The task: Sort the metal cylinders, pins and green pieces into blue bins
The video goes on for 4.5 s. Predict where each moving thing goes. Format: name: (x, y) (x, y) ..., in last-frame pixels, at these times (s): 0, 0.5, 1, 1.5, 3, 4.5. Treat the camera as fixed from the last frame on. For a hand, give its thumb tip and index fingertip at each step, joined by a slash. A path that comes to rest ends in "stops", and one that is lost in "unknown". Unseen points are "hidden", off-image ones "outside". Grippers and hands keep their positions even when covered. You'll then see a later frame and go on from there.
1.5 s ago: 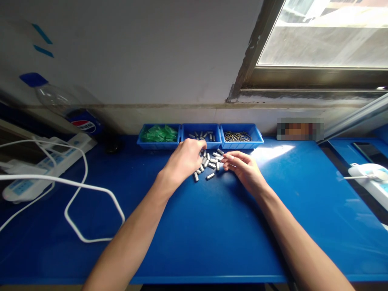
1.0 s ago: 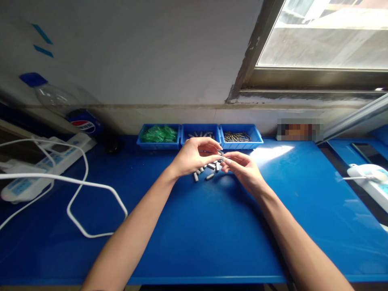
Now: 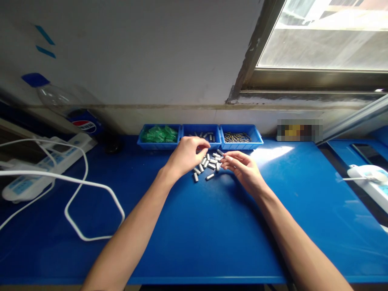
silver metal cylinder: hidden (201, 156) (219, 155) (219, 154) hidden hidden
left hand: (206, 150)/(212, 148) (195, 158)/(204, 158) (217, 158)/(226, 154) (224, 156)/(220, 155) (206, 157)/(214, 155) (207, 159)/(211, 160)

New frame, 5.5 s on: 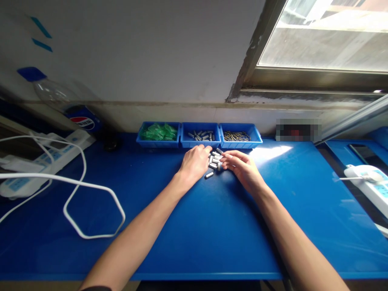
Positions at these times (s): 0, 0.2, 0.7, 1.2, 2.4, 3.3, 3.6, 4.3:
silver metal cylinder: hidden (210, 155) (224, 154) (210, 141) hidden hidden hidden hidden
silver metal cylinder: hidden hidden hidden hidden (216, 152) (214, 145) (208, 140) hidden
left hand: (207, 157)/(211, 153) (208, 155)/(211, 154) (227, 157)/(228, 153) (211, 144)/(216, 141) (216, 153)/(222, 149) (217, 147)/(216, 143) (209, 142)/(211, 140) (208, 157)/(217, 156)
right hand: (226, 156)/(223, 155) (226, 156)/(224, 155) (228, 156)/(225, 154) (229, 154)/(227, 152) (231, 153)/(229, 152) (226, 155)/(225, 153) (223, 160)/(220, 155) (222, 161)/(216, 161)

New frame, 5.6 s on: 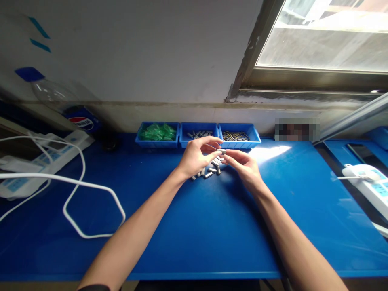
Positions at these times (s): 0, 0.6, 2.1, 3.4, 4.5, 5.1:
silver metal cylinder: (221, 151) (214, 144) hidden hidden hidden hidden
silver metal cylinder: hidden hidden hidden (222, 156) (208, 140) hidden
left hand: (223, 153)/(224, 144) (213, 145)/(217, 143) (226, 157)/(226, 155) (217, 154)/(221, 152) (210, 142)/(212, 140) (214, 148)/(218, 147)
right hand: (224, 158)/(222, 151) (223, 160)/(219, 159) (227, 158)/(228, 147) (224, 157)/(226, 155) (220, 161)/(217, 164) (225, 155)/(227, 154)

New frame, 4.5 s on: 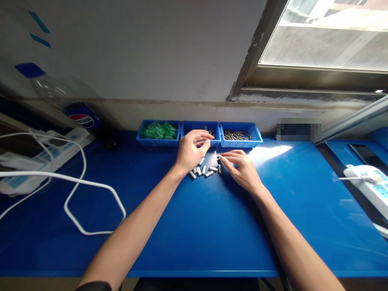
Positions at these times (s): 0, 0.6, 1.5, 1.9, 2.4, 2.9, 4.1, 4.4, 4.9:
silver metal cylinder: (219, 158) (224, 154) (207, 136) hidden hidden hidden hidden hidden hidden
silver metal cylinder: (219, 169) (219, 169) (219, 169) (221, 167) (222, 158) (223, 154) hidden hidden hidden
left hand: (211, 140)/(214, 139) (215, 146)/(219, 145) (211, 140)/(209, 137) (217, 152)/(220, 151) (218, 153)/(221, 153) (223, 154)/(223, 152) (207, 174)/(210, 156) (202, 166)/(209, 152) (219, 156)/(221, 152)
right hand: (221, 160)/(218, 163) (226, 154)/(228, 153) (223, 166)/(221, 160) (223, 171)/(217, 166) (225, 159)/(224, 156) (228, 153)/(225, 154) (214, 169)/(211, 164) (217, 165)/(215, 161) (222, 160)/(221, 153)

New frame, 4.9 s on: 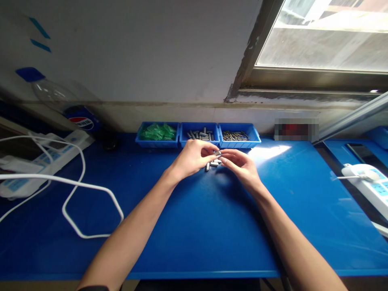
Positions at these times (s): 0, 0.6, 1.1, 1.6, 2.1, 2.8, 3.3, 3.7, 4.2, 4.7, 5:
silver metal cylinder: (218, 154) (208, 139) hidden hidden hidden hidden hidden hidden hidden hidden hidden
silver metal cylinder: hidden (202, 163) (203, 162) (203, 161) (217, 156) (208, 140) hidden hidden hidden hidden hidden
silver metal cylinder: hidden hidden hidden hidden hidden (204, 155) (202, 156) (204, 153) (220, 156) (208, 139) hidden
left hand: (218, 157)/(220, 153) (211, 143)/(212, 137) (202, 163)/(207, 161) (201, 161)/(206, 161) (220, 159)/(219, 154) (210, 143)/(211, 142) (201, 158)/(207, 158) (201, 155)/(207, 155) (223, 157)/(222, 155) (210, 143)/(212, 142) (210, 152)/(215, 152)

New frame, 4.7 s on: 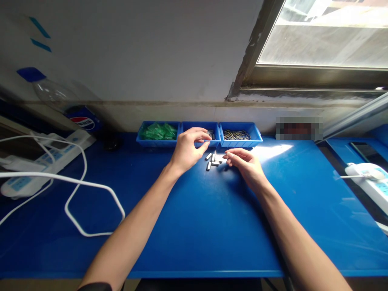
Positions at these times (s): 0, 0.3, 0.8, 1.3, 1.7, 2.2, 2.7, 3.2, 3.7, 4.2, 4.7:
silver metal cylinder: (209, 166) (209, 166) (207, 162) (207, 161) (216, 153) (222, 155) (206, 136) hidden hidden hidden hidden
silver metal cylinder: (209, 156) (209, 156) (209, 156) (209, 156) (209, 156) (209, 156) (209, 156) (209, 156) (208, 156) (223, 152) (210, 129)
left hand: (210, 142)/(213, 141) (211, 151)/(216, 151) (207, 159)/(213, 159) (202, 164)/(210, 159) (216, 155)/(219, 153) (226, 155)/(222, 154) (209, 140)/(209, 137) (209, 159)/(215, 155) (204, 159)/(210, 156) (223, 153)/(219, 150) (213, 139)/(210, 138)

